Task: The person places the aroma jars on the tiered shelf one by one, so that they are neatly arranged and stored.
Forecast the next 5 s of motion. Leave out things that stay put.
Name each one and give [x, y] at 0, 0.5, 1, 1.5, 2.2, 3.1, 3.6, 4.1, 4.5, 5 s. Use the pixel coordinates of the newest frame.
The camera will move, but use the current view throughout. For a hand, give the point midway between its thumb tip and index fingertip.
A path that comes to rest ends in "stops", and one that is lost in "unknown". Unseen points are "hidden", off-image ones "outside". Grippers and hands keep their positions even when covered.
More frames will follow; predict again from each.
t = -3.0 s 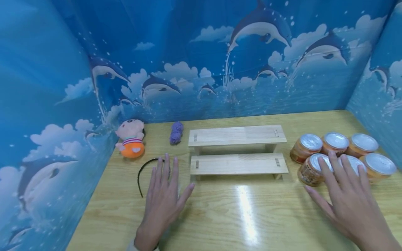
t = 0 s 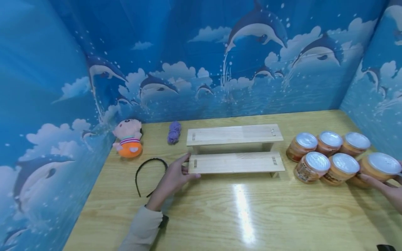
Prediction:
orange aroma jar with silver lid: [379, 169] [370, 161] [359, 152] [277, 133] [217, 128] [208, 126] stops

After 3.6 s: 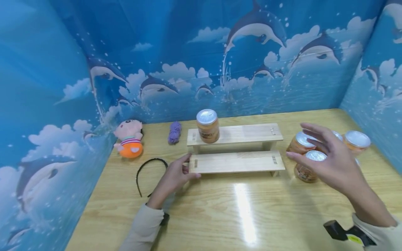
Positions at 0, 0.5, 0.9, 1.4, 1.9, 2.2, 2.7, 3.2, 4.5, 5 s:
orange aroma jar with silver lid: [339, 167] [339, 167] [341, 167] [342, 168] [363, 164] [359, 153] [295, 131] [249, 125] [233, 123] [233, 123]
right hand: [295, 139] [350, 156] [341, 161] [343, 164] [367, 155] [359, 145] [292, 126] [247, 120] [259, 125] [304, 141]

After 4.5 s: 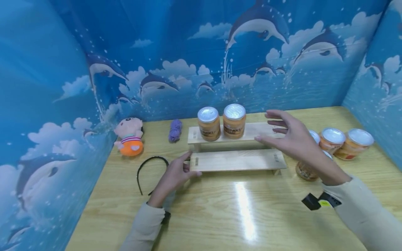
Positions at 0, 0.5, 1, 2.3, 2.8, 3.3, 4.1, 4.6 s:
patterned aroma jar with silver lid: [310, 167] [310, 167] [314, 164] [320, 160] [308, 142] [281, 125] [263, 120] [263, 120]
right hand: [261, 124] [307, 140] [317, 155] [315, 155] [303, 138] [276, 122] [258, 115] [277, 118]

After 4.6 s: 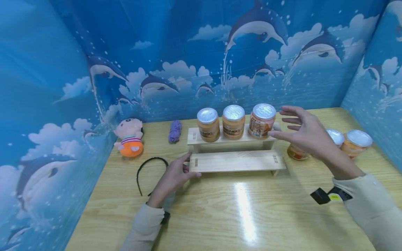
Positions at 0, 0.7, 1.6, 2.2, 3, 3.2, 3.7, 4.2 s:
orange aroma jar with silver lid: [355, 144] [355, 144] [353, 145] [358, 146] [370, 146] [359, 145] [306, 150] [256, 157]
right hand: [276, 118] [351, 130] [360, 138] [362, 140] [374, 137] [360, 136] [305, 145] [254, 154]

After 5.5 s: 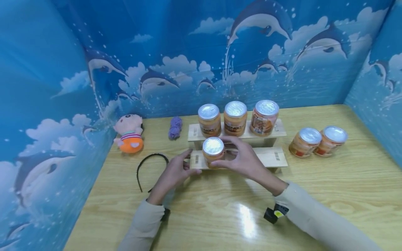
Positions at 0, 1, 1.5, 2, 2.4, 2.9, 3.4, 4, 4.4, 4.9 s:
red-labelled aroma jar with silver lid: [330, 141] [330, 141] [330, 141] [332, 142] [332, 142] [340, 152] [344, 155] [307, 154] [276, 154] [254, 151]
right hand: [216, 151] [314, 146] [344, 142] [333, 139] [332, 140] [343, 148] [345, 151] [307, 150] [275, 151] [254, 149]

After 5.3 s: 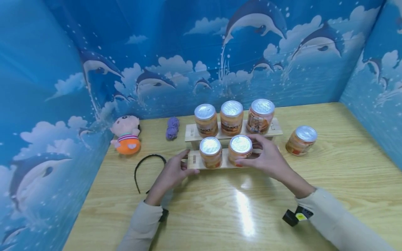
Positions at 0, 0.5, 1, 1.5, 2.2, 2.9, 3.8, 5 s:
red-labelled aroma jar with silver lid: [301, 140] [301, 140] [301, 140] [301, 140] [302, 141] [307, 144] [300, 152] hidden
right hand: [241, 149] [239, 150] [266, 154] [303, 155] [304, 138] [308, 140] [299, 148] unknown

